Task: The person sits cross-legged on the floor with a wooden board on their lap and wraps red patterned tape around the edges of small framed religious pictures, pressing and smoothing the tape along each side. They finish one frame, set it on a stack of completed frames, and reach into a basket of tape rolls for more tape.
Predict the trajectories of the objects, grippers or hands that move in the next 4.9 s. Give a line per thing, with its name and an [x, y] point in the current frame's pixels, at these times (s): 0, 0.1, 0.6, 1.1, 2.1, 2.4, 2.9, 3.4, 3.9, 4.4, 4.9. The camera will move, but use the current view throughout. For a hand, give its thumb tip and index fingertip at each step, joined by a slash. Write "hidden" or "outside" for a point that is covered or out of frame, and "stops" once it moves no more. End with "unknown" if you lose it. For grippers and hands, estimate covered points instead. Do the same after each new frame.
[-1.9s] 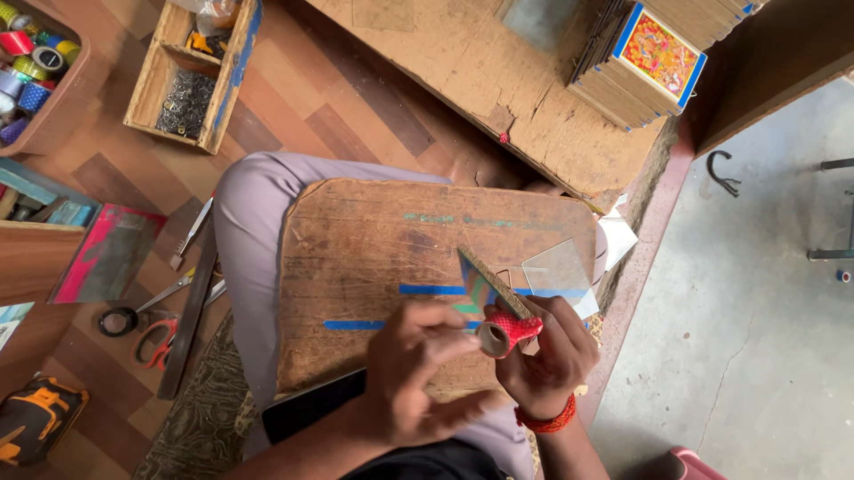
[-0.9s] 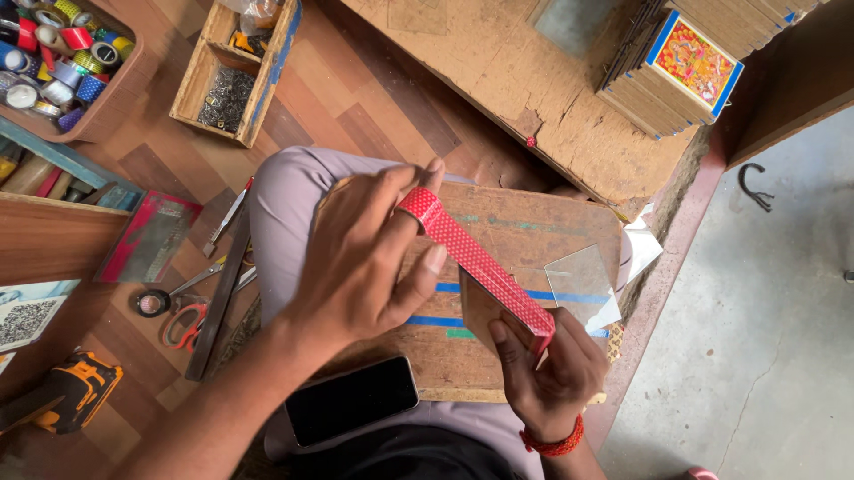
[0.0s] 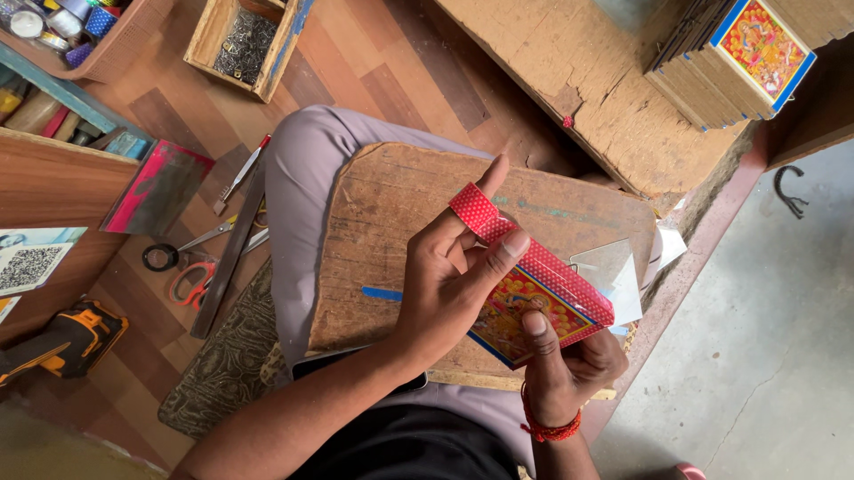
red dotted tape roll: [472, 208] [475, 208] [475, 196] [476, 172] [458, 136] [459, 134] [497, 168] [515, 188] [489, 151] [462, 128] [462, 126]
framed picture with red tape edging: [531, 309] [531, 307] [509, 281] [490, 266] [540, 185] [548, 177] [584, 210] [601, 233] [556, 219] [515, 195] [514, 195]
left hand: [521, 242]/[500, 162] [521, 244]/[503, 163] [518, 222]/[498, 145] [507, 200]/[497, 128] [521, 161]/[466, 86] [526, 153]/[460, 79] [563, 190]/[491, 115] [584, 214]/[513, 137] [549, 191]/[503, 108] [517, 171]/[483, 88] [519, 170]/[483, 85]
right hand: [535, 315]/[548, 299] [535, 316]/[548, 300] [550, 298]/[547, 269] [537, 293]/[542, 214] [537, 204]/[555, 179] [551, 196]/[564, 185] [640, 287]/[696, 254] [636, 266]/[630, 255] [641, 235]/[617, 207] [581, 175]/[556, 165] [629, 159]/[599, 135]

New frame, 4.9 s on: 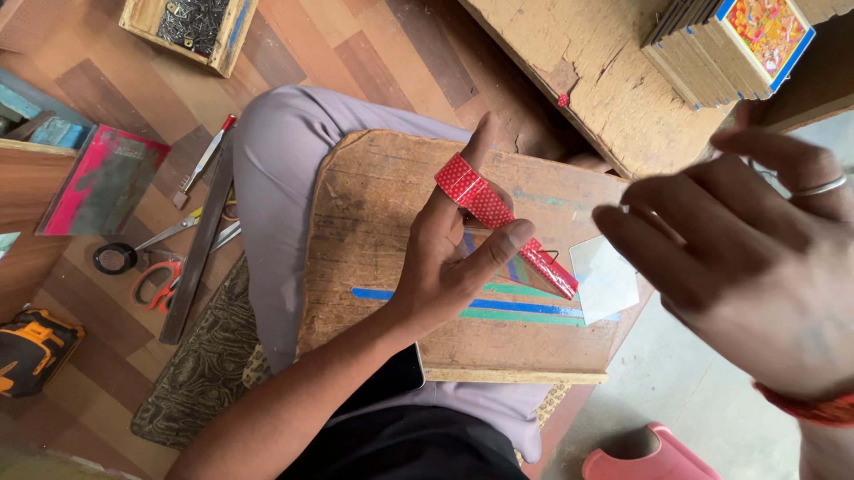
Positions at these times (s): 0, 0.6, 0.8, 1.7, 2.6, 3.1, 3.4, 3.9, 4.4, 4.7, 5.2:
red dotted tape roll: [459, 179] [469, 177] [466, 174] [514, 219] [467, 234] [476, 236] [513, 264] [597, 346] [598, 315] [601, 304] [655, 298]
framed picture with red tape edging: [520, 260] [532, 259] [534, 255] [599, 275] [548, 276] [572, 286] [608, 296] [650, 347] [663, 332] [665, 326] [654, 318]
left hand: [527, 235]/[482, 128] [537, 231]/[490, 126] [536, 227]/[487, 122] [589, 245]/[522, 155] [546, 283]/[452, 169] [561, 288]/[465, 169] [597, 304]/[511, 201] [637, 373]/[648, 296] [643, 360]/[628, 256] [646, 353]/[628, 245] [674, 352]/[728, 258]
right hand: [655, 232]/[622, 205] [620, 272]/[596, 250] [650, 237]/[626, 226] [610, 302]/[617, 280] [561, 292]/[560, 263] [580, 284]/[608, 286] [636, 300]/[663, 296] [663, 391]/[691, 374] [665, 365]/[698, 363] [669, 358]/[700, 344] [647, 346]/[671, 334]

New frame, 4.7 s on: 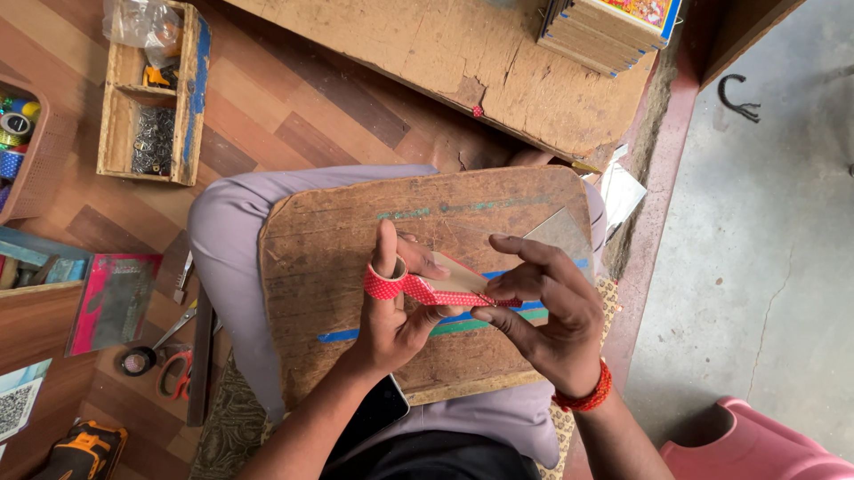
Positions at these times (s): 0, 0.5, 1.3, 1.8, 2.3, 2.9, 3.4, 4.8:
red dotted tape roll: [384, 279] [405, 260] [240, 190] [237, 206] [244, 195] [196, 192] [173, 228] [189, 249]
framed picture with red tape edging: [456, 283] [433, 278] [374, 242] [354, 252] [360, 250] [311, 238] [298, 251] [261, 261]
left hand: [457, 312]/[382, 223] [459, 303]/[437, 209] [306, 199]/[238, 151] [309, 213]/[228, 161] [305, 202]/[232, 156] [244, 192]/[184, 148] [259, 238]/[153, 179] [208, 268]/[195, 203]
right hand: [477, 311]/[494, 290] [458, 305]/[467, 289] [428, 255]/[437, 238] [445, 244]/[439, 227] [433, 254]/[420, 225] [328, 227]/[335, 213] [317, 239]/[330, 235] [260, 268]/[248, 251]

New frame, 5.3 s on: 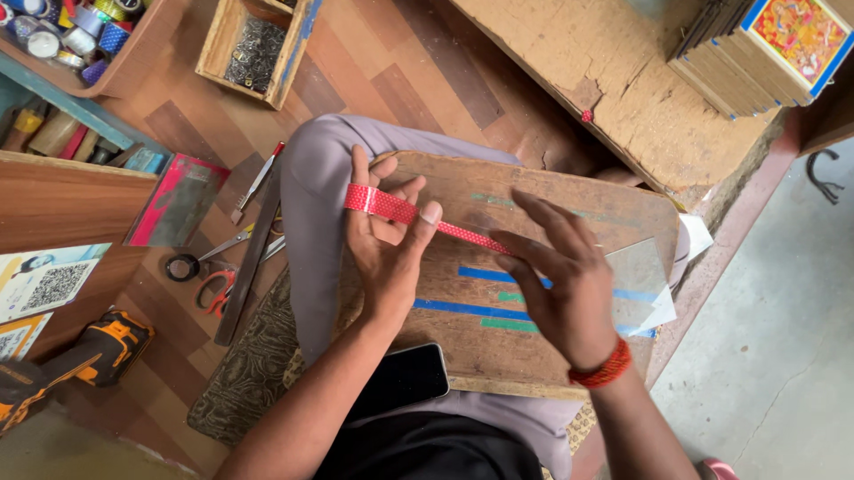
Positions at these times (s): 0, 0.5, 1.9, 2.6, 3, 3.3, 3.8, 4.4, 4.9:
red dotted tape roll: [360, 197] [405, 225] [461, 136] [444, 184] [450, 203] [444, 179] [446, 196] [469, 223] [473, 247]
framed picture with red tape edging: [467, 237] [526, 277] [549, 242] [502, 273] [519, 284] [555, 237] [560, 256] [566, 309] [566, 335]
left hand: [434, 208]/[359, 148] [482, 238]/[407, 169] [549, 183]/[463, 75] [517, 214]/[445, 120] [527, 226]/[454, 130] [541, 208]/[440, 100] [548, 233]/[456, 127] [558, 276]/[479, 153] [576, 335]/[492, 163]
right hand: [502, 262]/[496, 234] [571, 304]/[585, 295] [546, 268]/[557, 247] [566, 285]/[557, 239] [526, 252]/[514, 202] [554, 256]/[593, 169] [553, 263]/[575, 250] [626, 297]/[637, 277] [614, 272]/[619, 262]

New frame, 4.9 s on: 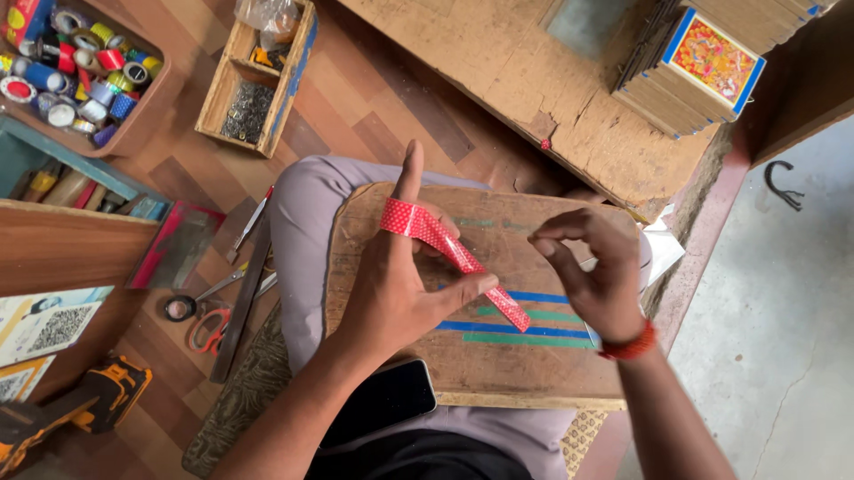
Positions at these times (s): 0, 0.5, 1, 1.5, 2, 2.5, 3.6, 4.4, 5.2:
red dotted tape roll: [400, 217] [420, 207] [409, 220] [401, 239] [424, 267] [404, 256] [317, 188] [363, 219] [375, 238]
framed picture with red tape edging: [480, 283] [488, 278] [492, 277] [477, 259] [493, 293] [474, 281] [464, 214] outside outside
left hand: [493, 286]/[407, 150] [477, 279]/[384, 132] [474, 263]/[367, 141] [502, 261]/[386, 179] [530, 309]/[433, 196] [537, 290]/[436, 185] [378, 184]/[326, 130] [320, 184]/[331, 161] [519, 126]/[518, 84]
right hand: [536, 244]/[537, 234] [492, 269]/[456, 245] [520, 234]/[501, 225] [501, 282]/[513, 249] [511, 307]/[507, 275] [528, 290]/[533, 262] [483, 251]/[486, 245] outside [750, 62]/[765, 48]

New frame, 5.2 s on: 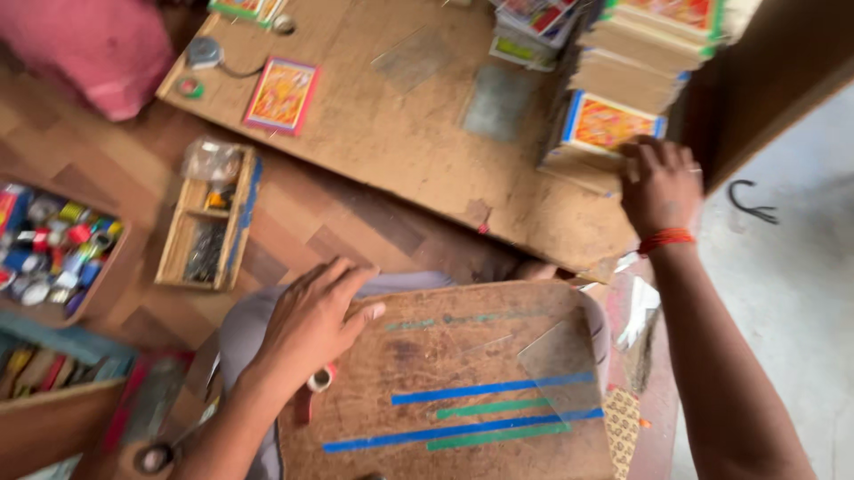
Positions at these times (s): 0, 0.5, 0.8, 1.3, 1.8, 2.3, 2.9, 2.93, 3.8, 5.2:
picture board with blue tape edges: [614, 127] [618, 132] [480, 295] [412, 373] [394, 317] [345, 358] [334, 461] stops
small clear glass pane: [411, 61] [411, 61] [411, 61] [411, 61] [377, 80] [396, 166] [449, 369] [454, 366] [407, 371] [551, 349]
left hand: [379, 306]/[371, 265] [485, 415]/[480, 366] [470, 478]/[473, 432] [353, 399]/[362, 359] [354, 317]/[346, 289] [321, 402]/[314, 331] [327, 445]/[409, 388] [344, 442]/[414, 405] [299, 422]/[386, 374] outside/[362, 431]
right hand: [623, 165]/[632, 153] [647, 177]/[640, 171] [517, 303]/[515, 288] [435, 317]/[431, 285] [276, 133]/[287, 75] [317, 172]/[316, 165] outside/[347, 412] outside/[356, 401] outside outside/[481, 363]

